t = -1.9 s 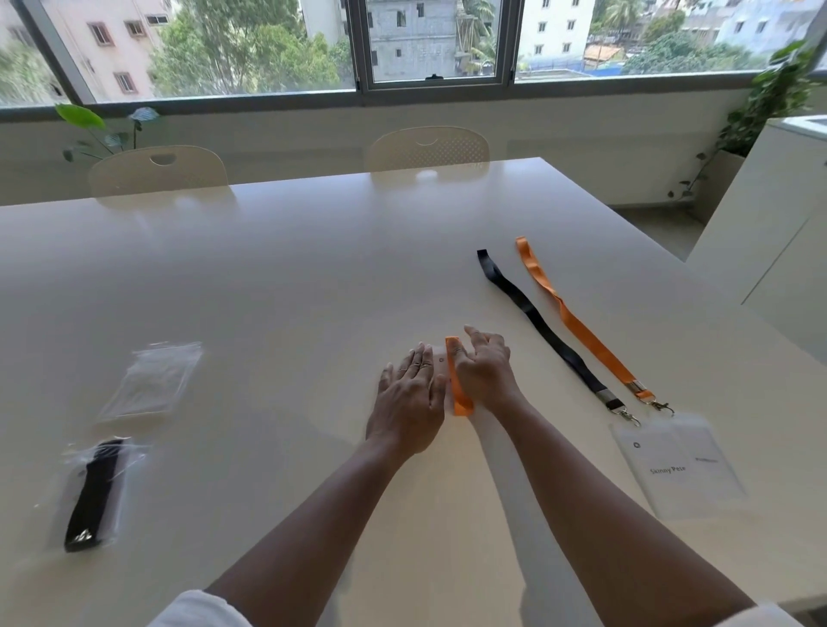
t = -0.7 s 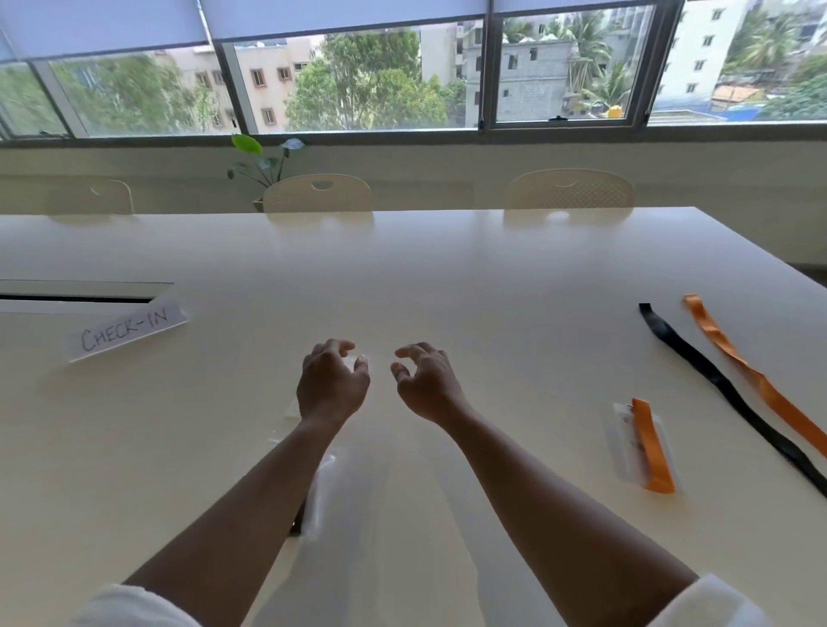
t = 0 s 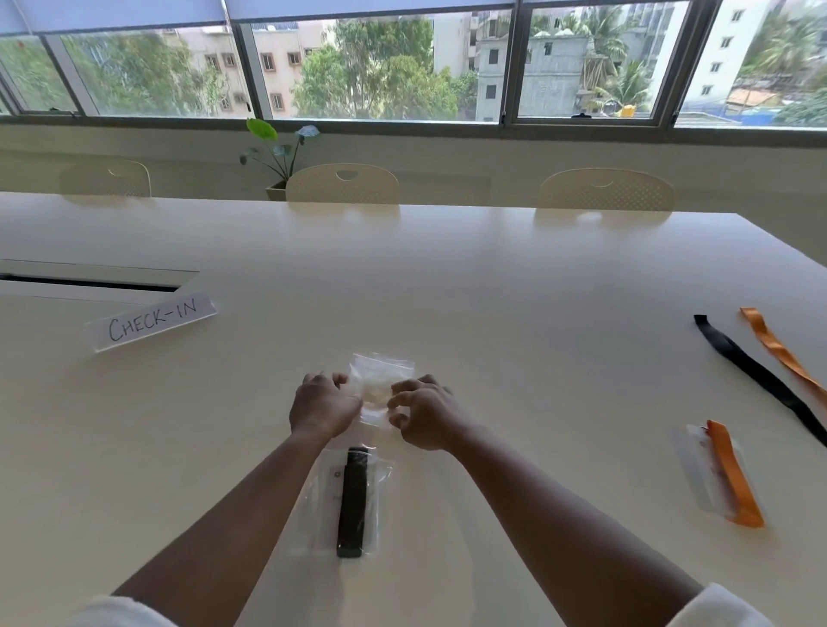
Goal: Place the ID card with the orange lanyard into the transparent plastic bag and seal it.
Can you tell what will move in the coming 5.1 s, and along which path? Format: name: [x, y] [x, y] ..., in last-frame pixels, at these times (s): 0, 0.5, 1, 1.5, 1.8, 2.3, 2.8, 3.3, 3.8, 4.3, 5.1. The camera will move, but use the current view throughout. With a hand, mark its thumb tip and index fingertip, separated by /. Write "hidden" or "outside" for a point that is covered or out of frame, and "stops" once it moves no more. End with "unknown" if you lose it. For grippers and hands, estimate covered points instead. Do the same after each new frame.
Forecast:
transparent zip bag: [379, 388] [382, 387] [456, 373] [533, 407] [536, 411] [537, 415] [535, 418] [540, 417] [537, 409] [542, 412] [570, 451]
left hand: [357, 397]/[345, 379] [371, 358]/[370, 355] [444, 374]/[424, 355] [556, 431]/[557, 424] [563, 437]/[562, 424] [563, 444]/[560, 425] [559, 443]/[566, 439] [575, 447]/[571, 446] [571, 443]/[568, 444] [567, 439]/[567, 440] [597, 509]/[584, 401]
right hand: [393, 409]/[385, 400] [418, 363]/[430, 330] [506, 378]/[502, 385] [566, 435]/[564, 441] [577, 444]/[561, 440] [579, 448]/[563, 440] [572, 441]/[564, 431] [581, 437]/[575, 438] [571, 454]/[569, 439] [561, 445]/[570, 412] [581, 481]/[577, 416]

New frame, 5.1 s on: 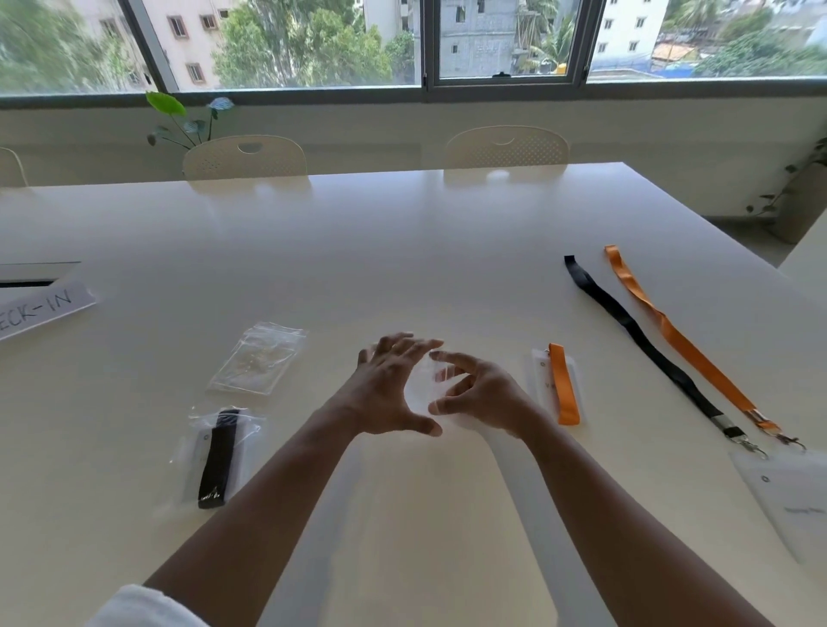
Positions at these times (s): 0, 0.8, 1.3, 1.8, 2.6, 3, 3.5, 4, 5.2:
ID card holder with folded orange lanyard: [558, 384] [553, 391] [513, 387] [488, 371] [472, 381] [459, 397] [463, 377] [475, 373] [471, 370]
transparent zip bag: [424, 384] [455, 396] [450, 396] [441, 397] [443, 426] [451, 409] [461, 382] [472, 375] [470, 372]
left hand: [444, 430]/[437, 339] [472, 430]/[459, 362] [468, 429]/[452, 364] [469, 418]/[442, 359] [449, 362]/[447, 369] [439, 346]/[445, 352] [426, 336]/[438, 337] [440, 336]/[440, 337] [445, 332]/[449, 337]
right hand: [427, 407]/[432, 353] [546, 360]/[553, 342] [530, 357]/[536, 364] [518, 346]/[524, 350] [496, 347]/[497, 343] [470, 355]/[484, 356] [491, 338]/[488, 328] [503, 331]/[504, 314] [495, 333]/[493, 335]

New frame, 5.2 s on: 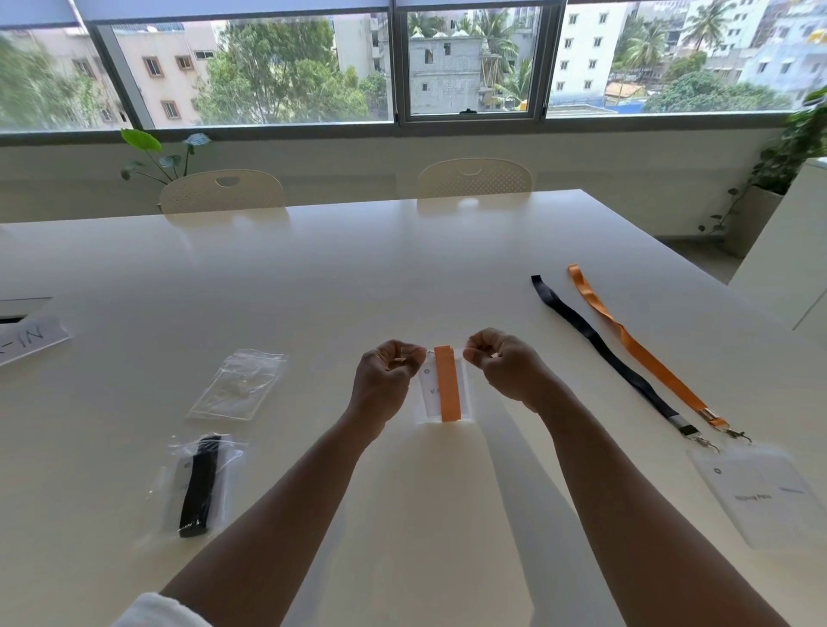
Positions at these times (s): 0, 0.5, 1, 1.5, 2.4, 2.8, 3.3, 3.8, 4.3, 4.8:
ID card holder with folded orange lanyard: [445, 384] [444, 384] [445, 386] [444, 385] [450, 384] [442, 382] [373, 414] [265, 461] [247, 479] [245, 480]
transparent zip bag: [445, 387] [443, 386] [443, 389] [443, 388] [450, 387] [442, 385] [373, 417] [265, 464] [247, 481] [245, 481]
left hand: [419, 350]/[423, 354] [425, 349]/[427, 350] [437, 354]/[436, 353] [434, 354]/[437, 349] [426, 353]/[427, 357] [416, 345]/[414, 349] [335, 370]/[334, 374] [220, 409]/[226, 426] [211, 427]/[208, 436] [291, 395]/[288, 395]
right hand: [466, 348]/[465, 351] [455, 350]/[454, 350] [454, 354]/[456, 354] [455, 356]/[464, 355] [481, 357]/[472, 357] [471, 348]/[467, 355] [404, 371]/[402, 375] [300, 417]/[302, 427] [286, 440]/[289, 441] [328, 409]/[344, 400]

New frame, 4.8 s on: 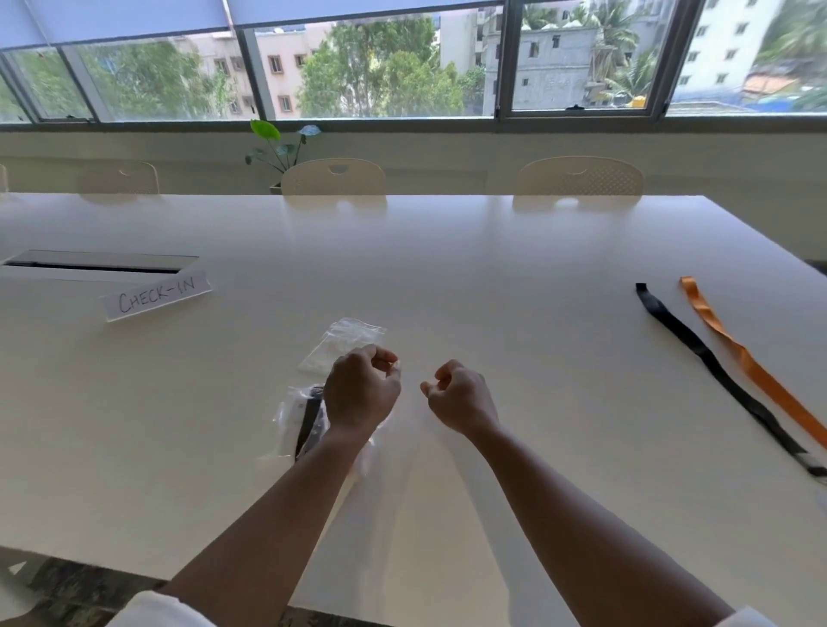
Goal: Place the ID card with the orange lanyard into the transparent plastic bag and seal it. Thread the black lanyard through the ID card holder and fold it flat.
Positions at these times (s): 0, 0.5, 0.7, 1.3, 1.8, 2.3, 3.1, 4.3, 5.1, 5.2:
ID card holder with black lanyard: [742, 394] [742, 394] [742, 394] outside [814, 405] [711, 377] [615, 335] [584, 322] [586, 330] [579, 319]
left hand: [397, 361]/[394, 360] [534, 375]/[524, 364] [581, 398]/[566, 374] [605, 417]/[584, 380] [614, 400]/[595, 382] [603, 364]/[602, 371] [545, 315]/[566, 328] [524, 309]/[522, 317] [541, 317]/[547, 329] [535, 306]/[542, 313]
right hand: [426, 380]/[438, 375] [583, 387]/[591, 386] [675, 411]/[693, 410] [793, 459]/[813, 459] [696, 425]/[692, 427] [628, 337]/[640, 312] [573, 349]/[561, 343] [587, 278]/[573, 291] [578, 320]/[559, 321] [569, 329]/[547, 324]

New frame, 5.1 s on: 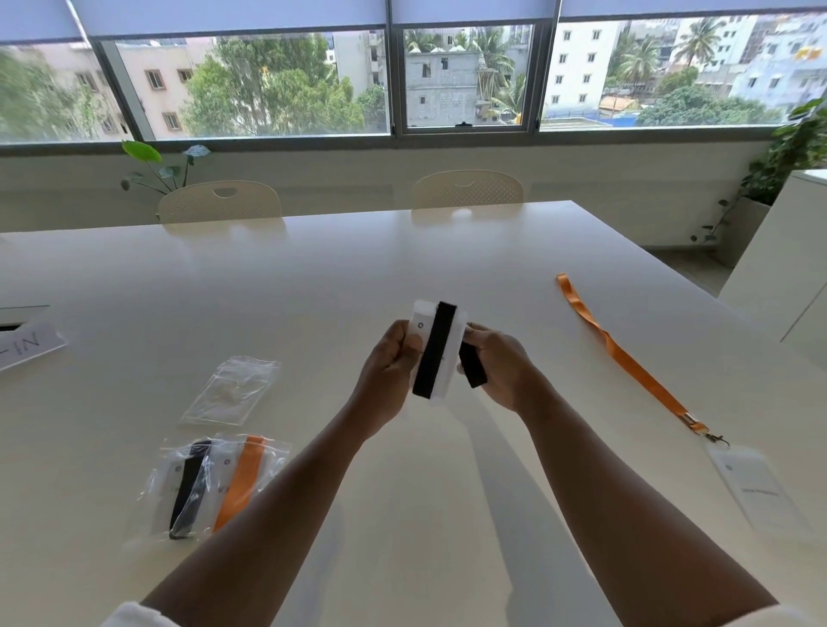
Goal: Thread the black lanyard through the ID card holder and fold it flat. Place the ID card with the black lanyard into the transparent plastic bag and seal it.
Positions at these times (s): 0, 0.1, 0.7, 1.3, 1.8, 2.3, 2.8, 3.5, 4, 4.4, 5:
ID card holder with black lanyard: [435, 350] [429, 339] [394, 315] [389, 313] [427, 355] [479, 387] [506, 403] stops
left hand: [419, 333]/[427, 345] [412, 324]/[420, 329] [372, 307]/[385, 304] [367, 309]/[372, 308] [409, 339]/[414, 342] [470, 369]/[466, 377] [499, 393]/[480, 377] [482, 384]/[469, 374] [347, 351]/[347, 348] [234, 372]/[218, 370] [215, 388]/[199, 387]
right hand: [457, 331]/[441, 333] [449, 341]/[430, 338] [411, 372]/[402, 359] [413, 356]/[402, 371] [430, 334]/[428, 340] [473, 370]/[482, 377] [507, 386]/[508, 378] [510, 376]/[513, 370] [367, 353]/[372, 351] [269, 380]/[270, 368] [254, 397]/[252, 383]

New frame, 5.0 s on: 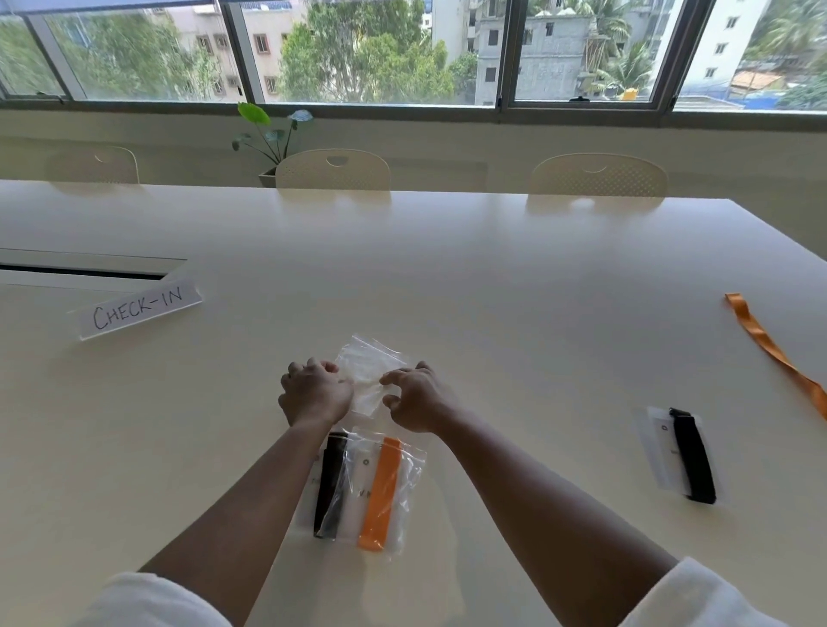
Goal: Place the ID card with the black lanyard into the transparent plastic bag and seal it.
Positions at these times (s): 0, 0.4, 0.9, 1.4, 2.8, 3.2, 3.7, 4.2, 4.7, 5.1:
transparent zip bag: [368, 374] [408, 362] [524, 380] [555, 393] [554, 410] [552, 412] [541, 417] [556, 427] [574, 436] [590, 436]
left hand: [346, 374]/[329, 369] [390, 350]/[390, 347] [529, 417]/[511, 406] [565, 442]/[552, 425] [546, 446]/[556, 440] [573, 455]/[563, 458] [565, 450]/[557, 457] [554, 448]/[560, 413] [588, 482]/[580, 389] [608, 479]/[588, 390]
right hand: [387, 392]/[382, 375] [431, 353]/[437, 341] [533, 413]/[533, 423] [565, 457]/[549, 435] [559, 441]/[562, 431] [576, 436]/[566, 441] [566, 453]/[567, 439] [556, 448]/[569, 404] [569, 456]/[574, 400] [687, 426]/[668, 393]

